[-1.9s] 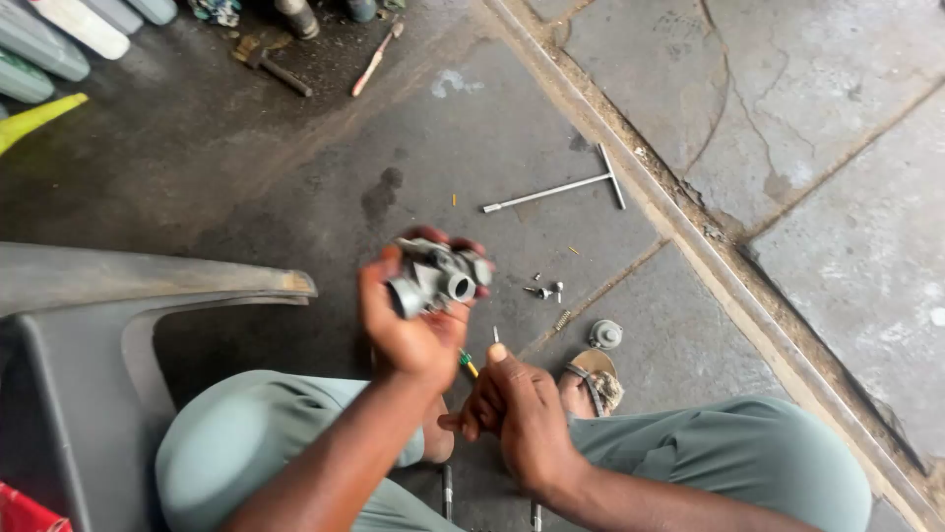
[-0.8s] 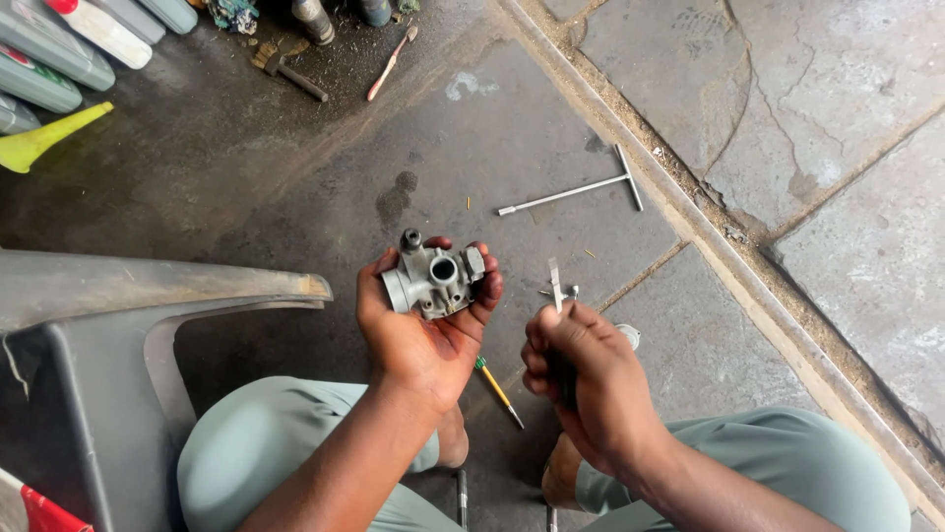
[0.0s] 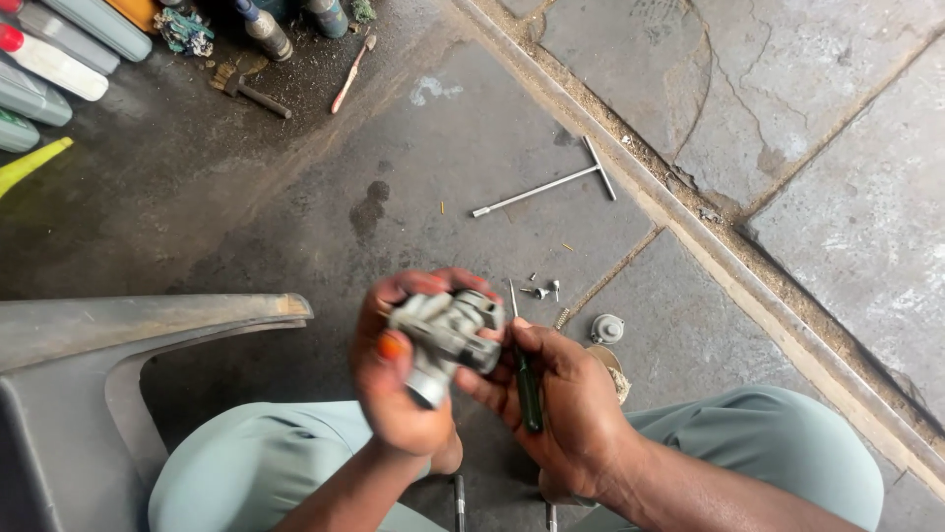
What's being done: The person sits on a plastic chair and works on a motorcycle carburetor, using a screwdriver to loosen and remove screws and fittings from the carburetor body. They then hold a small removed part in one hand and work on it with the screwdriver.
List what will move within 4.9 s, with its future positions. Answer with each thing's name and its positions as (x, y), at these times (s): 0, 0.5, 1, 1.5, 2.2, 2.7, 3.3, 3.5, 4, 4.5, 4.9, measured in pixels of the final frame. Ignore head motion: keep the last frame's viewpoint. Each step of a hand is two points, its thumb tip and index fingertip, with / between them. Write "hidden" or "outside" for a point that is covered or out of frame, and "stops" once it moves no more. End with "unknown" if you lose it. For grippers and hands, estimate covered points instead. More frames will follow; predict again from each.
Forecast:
silver metal carburetor body: (446, 338) (407, 305) (404, 306) (402, 304) (406, 304) (414, 307) (416, 303) (414, 299) (419, 297) (424, 304) (534, 398)
green-handled screwdriver with steel shaft: (524, 362) (529, 365) (539, 353) (542, 344) (551, 331) (562, 321) (648, 261) (659, 250) (650, 246) (635, 266) (598, 278)
left hand: (397, 339)/(435, 292) (359, 283)/(417, 272) (358, 286)/(426, 265) (357, 289)/(425, 269) (362, 284)/(430, 267) (369, 283)/(436, 271) (371, 282)/(440, 272) (368, 280)/(442, 269) (370, 275)/(444, 269) (380, 277)/(445, 268) (517, 353)/(571, 350)
right hand: (524, 318)/(478, 326) (532, 328)/(488, 340) (546, 314)/(499, 329) (549, 307)/(504, 319) (559, 286)/(508, 305) (572, 281)/(524, 298) (660, 224)/(610, 238) (671, 215)/(621, 227) (665, 205)/(618, 224) (651, 221)/(637, 259) (617, 243)/(577, 245)

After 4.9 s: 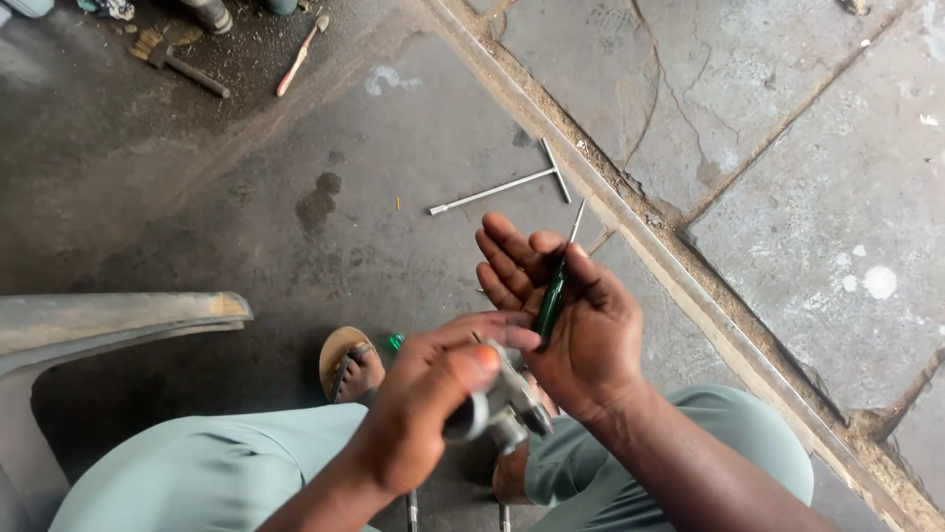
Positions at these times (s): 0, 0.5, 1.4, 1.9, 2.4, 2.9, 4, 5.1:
silver metal carburetor body: (495, 402) (535, 424) (381, 337) (364, 298) (352, 288) (366, 292) (394, 292) (408, 307)
green-handled screwdriver with steel shaft: (558, 279) (538, 296) (411, 201) (376, 166) (360, 156) (359, 164) (519, 293) (492, 345)
left hand: (479, 358)/(530, 351) (550, 401)/(529, 352) (333, 298)/(407, 264) (310, 256)/(389, 232) (298, 238)/(382, 222) (309, 242)/(388, 236) (346, 247)/(402, 259) (359, 269)/(407, 267)
right hand: (576, 244)/(539, 246) (592, 245)/(499, 252) (555, 248)/(507, 235) (512, 306)/(507, 302) (492, 303)/(487, 299) (495, 285)/(491, 285) (523, 309)/(497, 292) (498, 342)/(491, 374)

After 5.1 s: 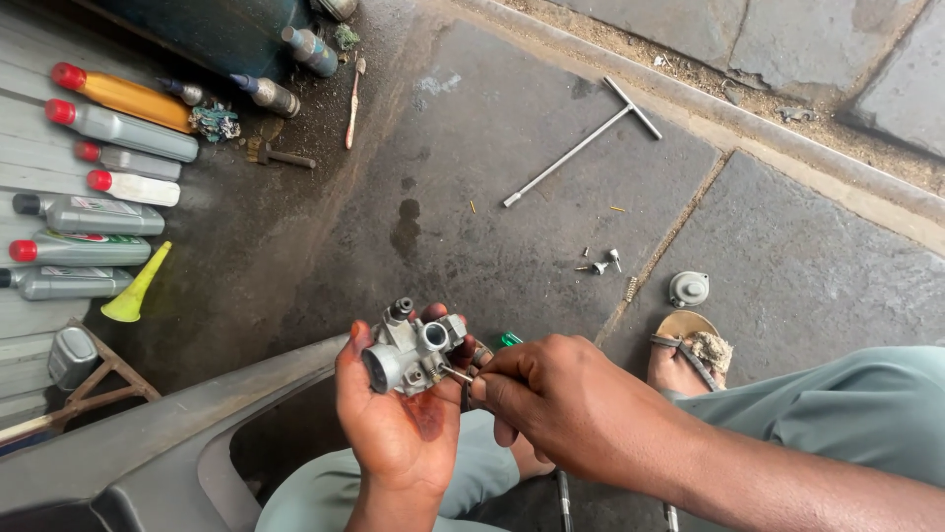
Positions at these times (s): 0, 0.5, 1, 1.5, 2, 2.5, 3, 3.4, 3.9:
silver metal carburetor body: (416, 352) (421, 358) (381, 345) (372, 348) (383, 351) (410, 360) (374, 340) (368, 347) (368, 348)
green-handled screwdriver with steel shaft: (484, 386) (470, 398) (466, 386) (464, 399) (464, 401) (468, 398) (461, 405) (467, 393) (463, 402)
left hand: (351, 334)/(409, 311) (365, 335)/(408, 321) (332, 330)/(374, 315) (330, 335)/(376, 318) (332, 334)/(379, 322) (353, 341)/(395, 317) (323, 324)/(367, 303) (324, 330)/(364, 319) (324, 330)/(365, 316)
right hand: (481, 384)/(496, 416) (466, 395)/(468, 395) (463, 391)/(480, 405) (461, 402)/(471, 415) (457, 404)/(470, 414) (456, 392)/(456, 397) (459, 403)/(463, 397) (462, 392)/(465, 403) (461, 405)/(465, 413)

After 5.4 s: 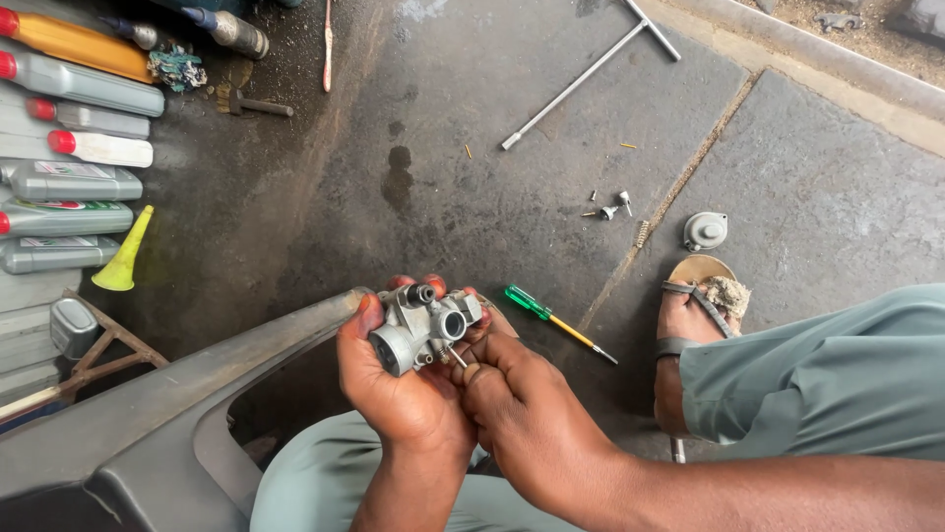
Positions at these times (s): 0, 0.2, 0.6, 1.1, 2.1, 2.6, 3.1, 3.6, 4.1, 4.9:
silver metal carburetor body: (424, 328) (425, 328) (422, 328) (415, 333) (385, 295) (385, 300) (389, 306) (405, 311) (416, 309) (379, 292)
green-handled screwdriver with steel shaft: (474, 377) (475, 377) (468, 376) (462, 381) (512, 393) (508, 396) (483, 383) (469, 366) (467, 358) (463, 341)
left hand: (363, 307)/(408, 286) (361, 306)/(409, 287) (358, 305)/(397, 284) (348, 316)/(390, 286) (310, 277)/(390, 259) (308, 279)/(386, 267) (312, 281)/(390, 273) (327, 282)/(416, 271) (342, 281)/(412, 273) (328, 279)/(389, 256)
right hand: (473, 376)/(453, 386) (479, 375)/(453, 376) (469, 373)/(463, 382) (463, 376)/(461, 378) (507, 396)/(496, 403) (500, 388)/(498, 406) (480, 388)/(482, 408) (469, 364)/(457, 388) (462, 352)/(450, 381) (462, 339)/(452, 377)

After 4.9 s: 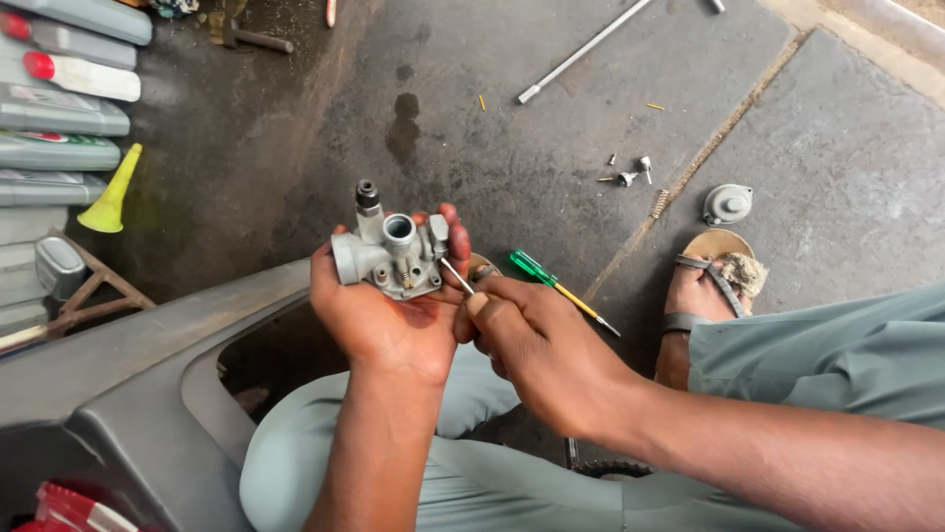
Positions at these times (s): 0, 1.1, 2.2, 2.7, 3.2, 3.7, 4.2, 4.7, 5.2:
silver metal carburetor body: (390, 251) (415, 253) (408, 253) (407, 257) (423, 255) (425, 244) (331, 245) (347, 246) (351, 250)
green-handled screwdriver with steel shaft: (480, 303) (471, 304) (469, 307) (468, 304) (477, 298) (469, 298) (481, 319) (468, 310) (496, 264)
left hand: (337, 236)/(402, 213) (341, 233)/(420, 218) (335, 233)/(417, 213) (330, 235)/(403, 213) (352, 225)/(406, 209) (356, 217)/(416, 204) (273, 235)/(328, 203) (293, 233)/(355, 204) (284, 238)/(347, 200)
right hand: (479, 301)/(468, 340) (468, 305)/(460, 334) (470, 306)/(447, 325) (468, 303)/(467, 333) (479, 301)/(487, 341) (468, 298)/(454, 316) (474, 319)/(462, 345) (466, 315)/(452, 343) (479, 275)/(482, 310)

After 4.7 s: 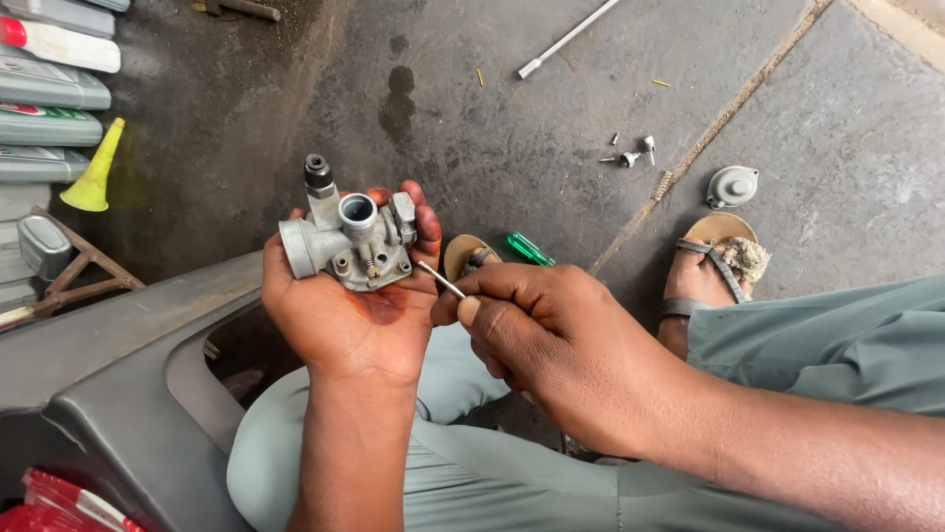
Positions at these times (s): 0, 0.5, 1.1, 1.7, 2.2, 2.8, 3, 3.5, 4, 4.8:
silver metal carburetor body: (347, 236) (351, 241) (398, 304) (355, 248) (359, 247) (365, 254) (388, 247) (395, 224) (395, 201) (401, 201)
green-handled screwdriver with steel shaft: (474, 304) (503, 257) (513, 276) (486, 314) (474, 308) (470, 304) (485, 300) (468, 307) (441, 308) (399, 373)
left hand: (290, 221)/(356, 192) (281, 226)/(348, 187) (303, 309)/(386, 269) (270, 226)/(348, 196) (273, 227)/(352, 194) (266, 230)/(335, 201) (304, 221)/(370, 198) (279, 195)/(406, 192) (333, 193)/(362, 184) (316, 157)/(378, 178)
right hand: (472, 310)/(457, 338) (486, 269)/(488, 305) (517, 230)/(483, 252) (473, 344)/(453, 281) (453, 317)/(439, 308) (457, 303)/(442, 305) (460, 306)/(446, 289) (471, 408)/(409, 309) (411, 352)/(406, 291) (409, 369)/(385, 321)

